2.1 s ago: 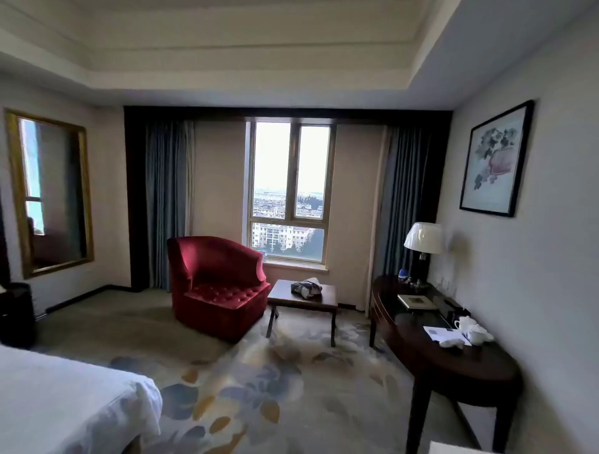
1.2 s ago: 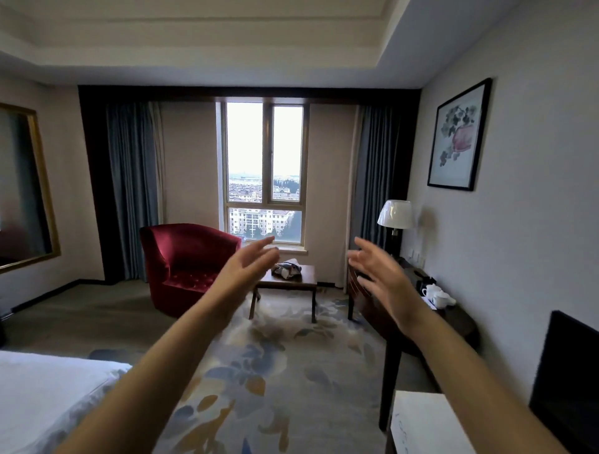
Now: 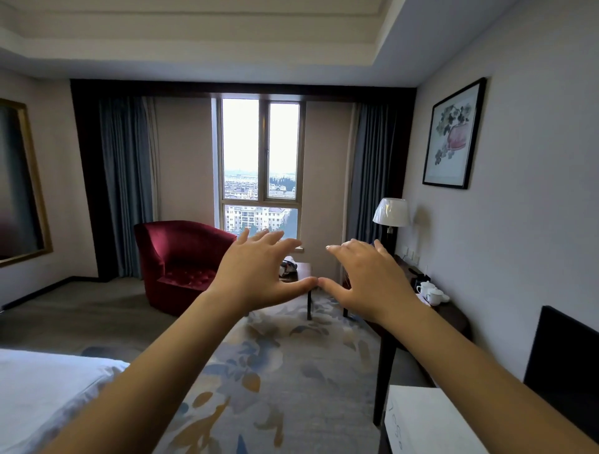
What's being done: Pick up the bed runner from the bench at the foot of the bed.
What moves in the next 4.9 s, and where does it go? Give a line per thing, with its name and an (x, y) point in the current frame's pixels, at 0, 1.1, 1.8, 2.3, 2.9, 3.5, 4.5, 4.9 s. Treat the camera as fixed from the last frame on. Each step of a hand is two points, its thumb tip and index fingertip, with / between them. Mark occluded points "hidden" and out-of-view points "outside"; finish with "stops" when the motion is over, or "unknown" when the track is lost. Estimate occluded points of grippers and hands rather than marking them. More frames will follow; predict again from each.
left hand: (320, 279)/(302, 241) (291, 240)/(282, 220) (272, 216)/(270, 206) (283, 205)/(279, 196) (279, 198)/(276, 191) (281, 194)/(279, 189) (282, 189)/(280, 184) (280, 188)/(278, 184)
right hand: (317, 276)/(326, 241) (298, 243)/(305, 225) (280, 217)/(287, 209) (287, 207)/(292, 200) (283, 200)/(287, 194) (283, 195)/(286, 190) (284, 188)/(287, 185) (282, 188)/(285, 185)

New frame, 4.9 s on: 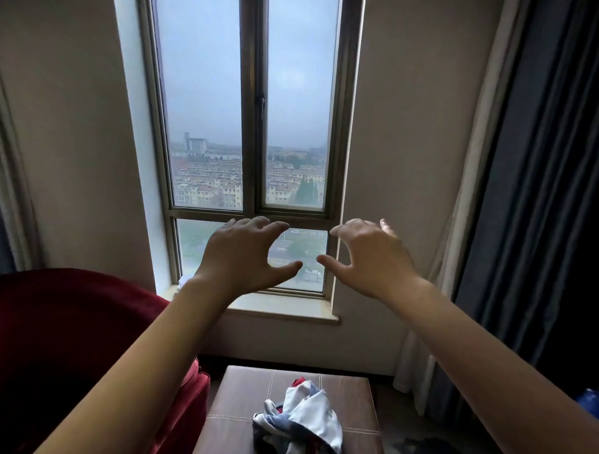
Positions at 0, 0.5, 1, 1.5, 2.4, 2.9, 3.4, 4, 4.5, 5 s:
grey, blue and red bed runner: (299, 421) (299, 421) (299, 421) (299, 421) (299, 421) (299, 421) (298, 446) (298, 447) (292, 390) (296, 300)
left hand: (301, 261)/(289, 222) (309, 224)/(299, 199) (304, 211)/(295, 192) (301, 216)/(295, 202) (304, 354)/(298, 346) (311, 414)/(300, 397) (303, 441)/(291, 413) (293, 427)/(292, 419) (285, 374)/(286, 366) (295, 289)/(294, 281)
right hand: (317, 255)/(331, 228) (319, 219)/(328, 205) (311, 211)/(318, 200) (308, 217)/(316, 208) (310, 360)/(314, 348) (316, 415)/(306, 390) (309, 417)/(291, 402) (306, 411)/(301, 410) (309, 362)/(301, 357) (317, 280)/(306, 275)

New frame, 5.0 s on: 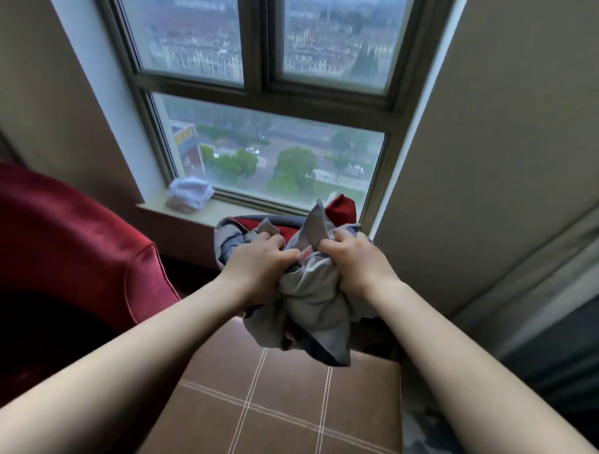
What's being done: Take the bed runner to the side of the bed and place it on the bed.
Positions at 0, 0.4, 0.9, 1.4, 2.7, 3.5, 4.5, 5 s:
grey, blue and red bed runner: (301, 276) (291, 215) (100, 201) hidden hidden hidden hidden hidden
left hand: (289, 282)/(291, 260) (279, 225)/(277, 195) (113, 214)/(101, 173) unknown
right hand: (343, 268)/(322, 250) (344, 205)/(319, 180) (197, 175)/(156, 143) outside unknown

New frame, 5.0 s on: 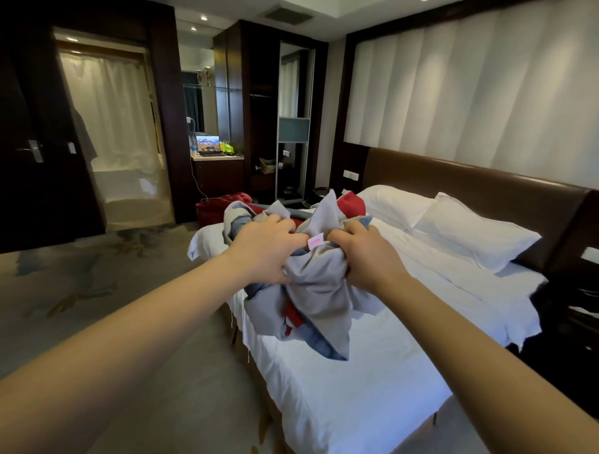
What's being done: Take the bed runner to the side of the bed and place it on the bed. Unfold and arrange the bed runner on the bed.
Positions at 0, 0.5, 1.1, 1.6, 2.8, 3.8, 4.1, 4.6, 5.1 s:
grey, blue and red bed runner: (309, 270) (301, 226) (284, 198) (266, 190) (299, 201) (290, 255) (293, 266) (298, 279) (297, 277)
left hand: (299, 276)/(300, 246) (293, 229)/(296, 210) (277, 199)/(280, 187) (258, 190)/(263, 181) (293, 199)/(299, 194) (286, 251)/(291, 251) (288, 262)/(292, 262) (293, 274)/(301, 274) (292, 273)/(301, 272)
right hand: (332, 261)/(325, 237) (314, 221)/(310, 205) (298, 195)/(294, 183) (281, 189)/(278, 179) (309, 205)/(312, 198) (296, 259)/(299, 257) (298, 272)/(301, 269) (302, 285)/(308, 281) (300, 284)/(307, 278)

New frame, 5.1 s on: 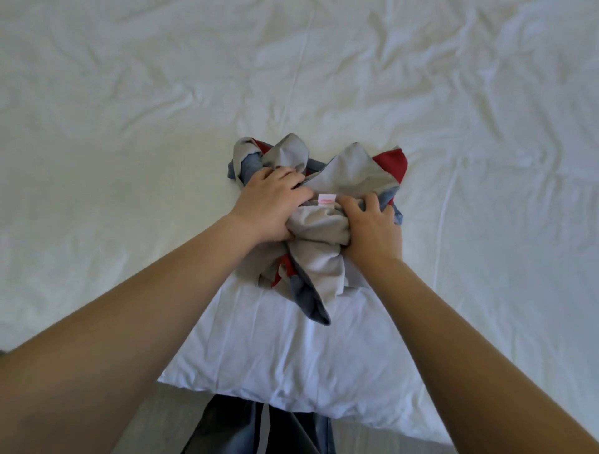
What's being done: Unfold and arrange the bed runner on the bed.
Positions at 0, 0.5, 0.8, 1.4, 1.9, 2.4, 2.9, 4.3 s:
grey, blue and red bed runner: (316, 223) (306, 218) (312, 216) (362, 241) (378, 247) (393, 258) (350, 225) (246, 182)
left hand: (297, 227)/(309, 196) (295, 228)/(281, 192) (311, 238)/(305, 226) (479, 303)/(470, 306) (531, 289)/(523, 288) (388, 236)/(397, 233) (273, 174)/(279, 186) (166, 198)/(169, 184)
right hand: (345, 234)/(344, 201) (336, 253)/(328, 197) (333, 240)/(327, 225) (509, 280)/(498, 282) (547, 267)/(515, 264) (412, 275)/(422, 240) (329, 214)/(322, 205) (242, 190)/(228, 165)

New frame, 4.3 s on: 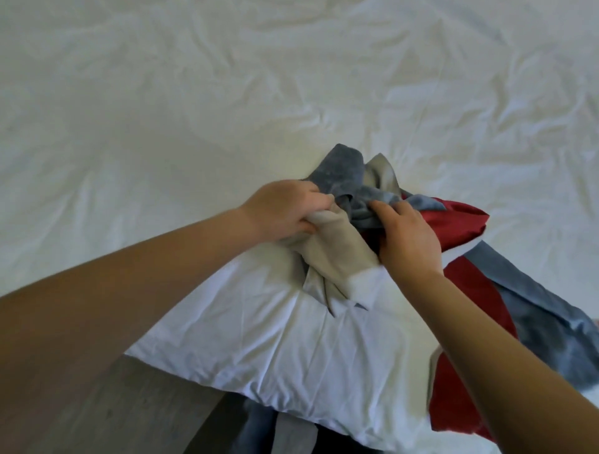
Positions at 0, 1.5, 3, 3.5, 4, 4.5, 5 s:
grey, blue and red bed runner: (402, 229) (294, 171) (377, 221) (390, 247) (437, 274) (494, 295) (512, 307)
left hand: (317, 228)/(319, 213) (166, 183)/(186, 190) (404, 260)/(425, 251) (373, 302)/(379, 297) (490, 354)/(533, 344) (534, 342)/(537, 346) outside
right hand: (386, 232)/(373, 204) (281, 107)/(268, 99) (450, 338)/(473, 303) (414, 396)/(414, 366) (512, 409)/(528, 377) (568, 403)/(571, 388) outside

